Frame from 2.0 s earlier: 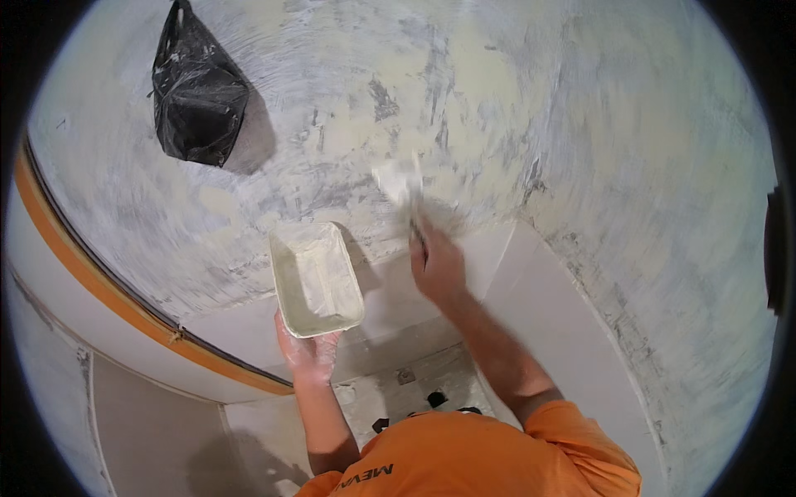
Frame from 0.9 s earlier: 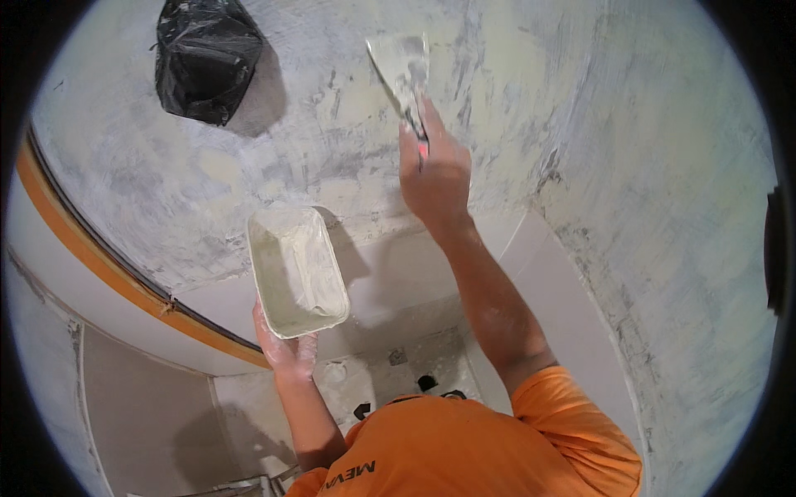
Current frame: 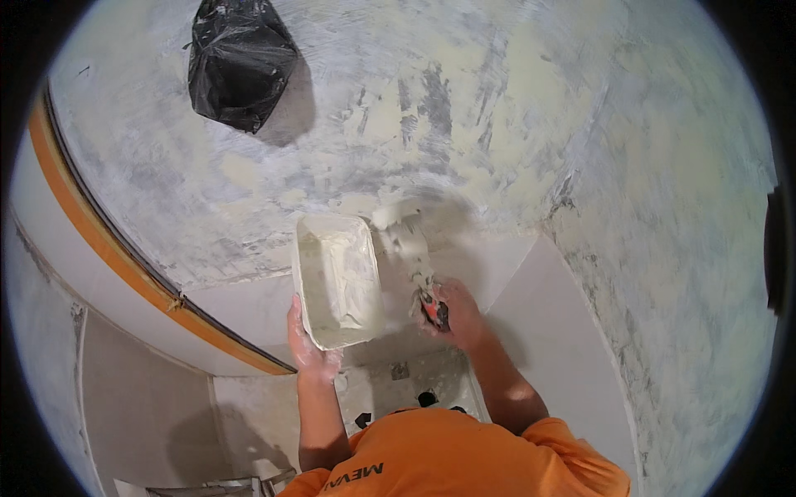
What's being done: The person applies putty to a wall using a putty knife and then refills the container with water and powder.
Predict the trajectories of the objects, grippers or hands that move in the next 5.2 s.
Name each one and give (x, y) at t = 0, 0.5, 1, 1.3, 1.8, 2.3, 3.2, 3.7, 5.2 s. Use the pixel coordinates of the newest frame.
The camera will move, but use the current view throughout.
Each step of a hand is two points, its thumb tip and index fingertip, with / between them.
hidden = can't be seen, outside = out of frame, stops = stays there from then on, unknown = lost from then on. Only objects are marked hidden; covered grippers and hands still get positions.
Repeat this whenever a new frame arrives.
putty knife: (415, 263) (398, 272) (394, 276) (398, 276) (398, 277) (395, 277) (386, 282) (380, 276) (409, 300)
left hand: (291, 297)/(317, 280) (288, 308)/(314, 290) (296, 307)/(320, 289) (301, 308)/(323, 289) (304, 310)/(321, 290) (300, 310)/(319, 291) (314, 312)/(318, 288) (309, 316)/(317, 291) (293, 317)/(309, 291)
right hand: (429, 284)/(405, 280) (410, 293)/(386, 293) (405, 300)/(391, 304) (408, 300)/(401, 311) (407, 302)/(399, 315) (407, 302)/(399, 319) (394, 304)/(391, 311) (393, 291)/(392, 304) (430, 312)/(409, 329)

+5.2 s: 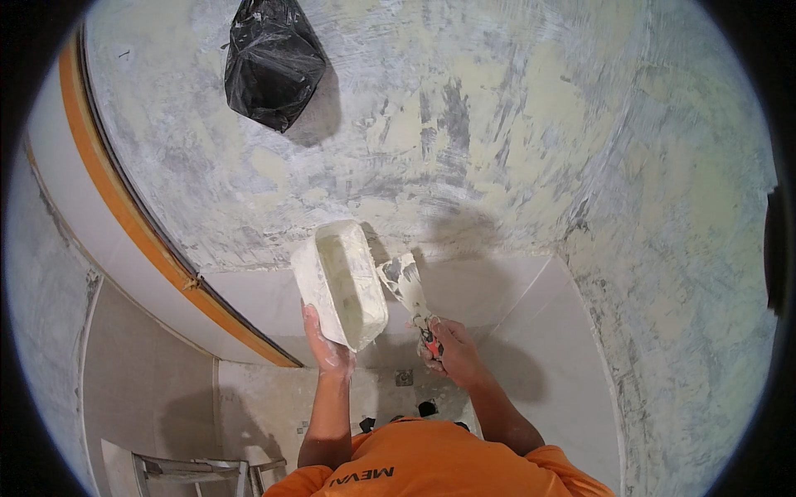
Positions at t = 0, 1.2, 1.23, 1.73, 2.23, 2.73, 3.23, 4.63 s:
white plastic putty tub: (341, 283) (360, 287) (356, 285) (347, 284) (329, 289) (339, 295) (316, 304) (356, 285)
putty knife: (414, 304) (409, 311) (408, 311) (405, 319) (403, 319) (464, 267) (401, 318) (415, 312)
left hand: (302, 307)/(321, 286) (326, 305)/(330, 285) (323, 305)/(329, 285) (309, 304)/(327, 285) (303, 312)/(305, 287) (302, 316)/(317, 296) (277, 318)/(298, 297) (315, 295)/(342, 282)
right hand: (433, 318)/(411, 333) (416, 324)/(415, 344) (414, 325)/(413, 343) (412, 327)/(415, 325) (418, 349)/(426, 346) (453, 309)/(460, 295) (426, 352)/(425, 325) (436, 337)/(427, 332)

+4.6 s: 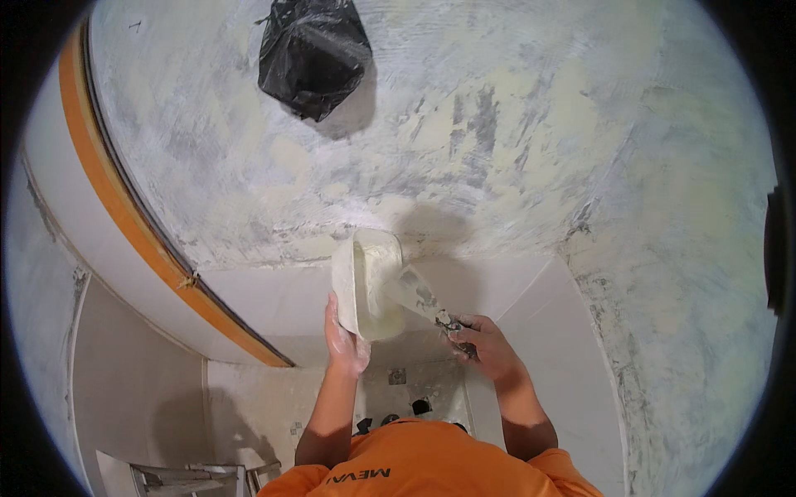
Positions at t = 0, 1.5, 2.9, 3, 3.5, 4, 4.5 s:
white plastic putty tub: (369, 283) (359, 278) (341, 285) (342, 286) (358, 294) (300, 280) (335, 289)
putty knife: (430, 309) (476, 211) (437, 311) (434, 309) (389, 333) (415, 317) (397, 314)
left hand: (328, 294)/(353, 281) (320, 291)/(343, 276) (305, 296)/(327, 282) (306, 297)/(328, 283) (312, 301)/(338, 288) (262, 300)/(279, 276) (290, 298)/(302, 271)
right hand: (452, 334)/(442, 329) (478, 237)/(490, 218) (447, 322)/(444, 335) (442, 323)/(442, 342) (412, 344)/(407, 322) (426, 348)/(431, 331) (422, 328)/(424, 322)

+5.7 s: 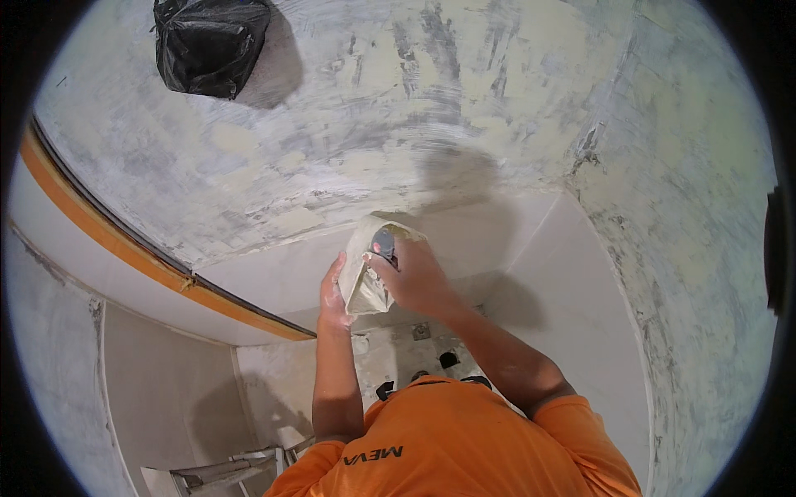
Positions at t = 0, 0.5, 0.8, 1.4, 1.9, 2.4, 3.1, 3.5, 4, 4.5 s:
white plastic putty tub: (373, 262) (383, 260) (360, 243) (395, 211) (376, 220) (355, 235) (349, 239) (356, 242) (337, 252) (334, 256)
putty knife: (382, 255) (397, 249) (405, 262) (465, 182) (438, 102) (453, 114) (458, 184) (414, 68) (446, 144) (440, 215)
left hand: (339, 253)/(364, 247) (345, 255)/(371, 248) (320, 257)/(346, 241) (349, 227)/(375, 210) (332, 236)/(354, 214) (318, 253)/(340, 231) (314, 258)/(333, 236) (323, 260)/(341, 239) (304, 272)/(322, 249) (302, 274)/(318, 251)
right hand: (373, 258)/(386, 258) (418, 218)/(413, 229) (462, 257)/(454, 260) (487, 215)/(462, 213) (455, 141)/(465, 130) (462, 159)/(478, 139) (445, 213)/(454, 181) (415, 128)/(419, 84) (441, 193)/(452, 159) (436, 246)/(441, 217)

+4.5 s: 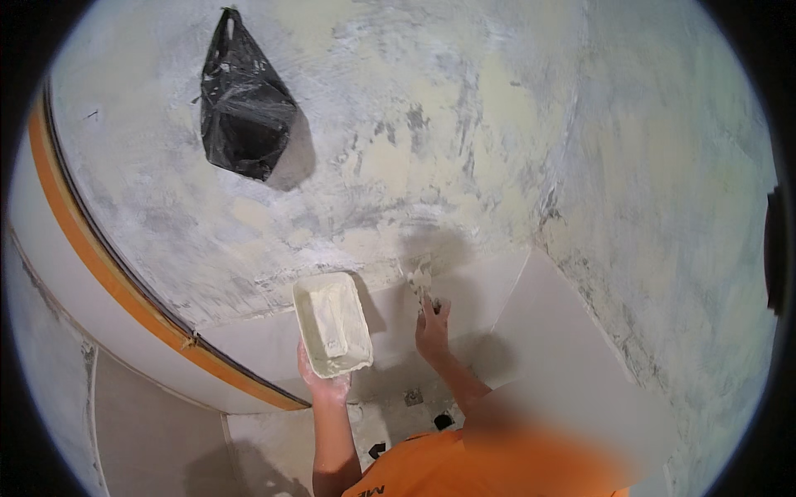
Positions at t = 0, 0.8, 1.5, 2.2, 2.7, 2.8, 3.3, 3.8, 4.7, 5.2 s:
white plastic putty tub: (332, 323) (327, 321) (326, 323) (336, 323) (388, 219) (374, 198) (318, 221) (365, 218) (255, 368) (262, 371)
putty knife: (422, 283) (432, 282) (433, 272) (442, 312) (554, 163) (564, 126) (506, 86) (529, 28) (334, 329) (285, 406)
left hand: (305, 339)/(317, 319) (303, 337)/(314, 318) (299, 341)/(312, 321) (309, 340)/(320, 320) (334, 249)/(370, 230) (311, 233)/(354, 209) (265, 259)/(305, 229) (299, 255)/(347, 226) (215, 405)/(229, 367) (222, 408)/(236, 374)
right hand: (421, 311)/(423, 285) (431, 309)/(434, 282) (436, 297)/(433, 276) (442, 337)/(445, 317) (551, 202)/(558, 176) (564, 152)/(571, 131) (524, 130)/(528, 105) (553, 79)/(562, 46) (387, 329)/(383, 314) (333, 391)/(318, 389)

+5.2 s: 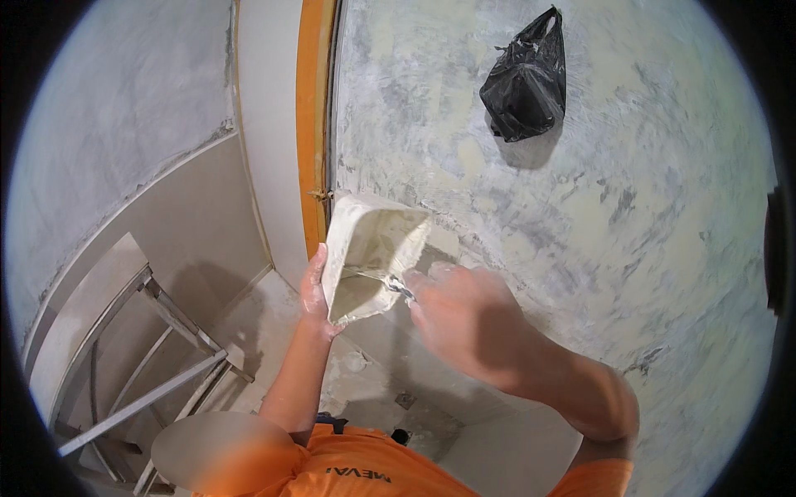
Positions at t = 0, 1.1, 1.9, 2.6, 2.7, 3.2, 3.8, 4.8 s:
white plastic putty tub: (373, 255) (331, 260) (312, 196) (349, 45) (343, 25) (317, 29) (324, 37) (324, 15)
putty knife: (386, 281) (307, 269) (361, 254) outside outside outside (499, 26) (483, 48)
left hand: (317, 244)/(351, 238) (302, 239)/(324, 243) (278, 193)/(301, 198) (310, 32)/(342, 49) (308, 16)/(328, 36) (285, 23)/(305, 37) (291, 28)/(332, 42) (281, 16)/(336, 20)
right hand: (430, 306)/(422, 294) (338, 273)/(341, 274) (387, 269)/(384, 265) (578, 28)/(564, 30) (569, 6)/outside outside (497, 60)/(516, 35) (490, 89)/(509, 59)

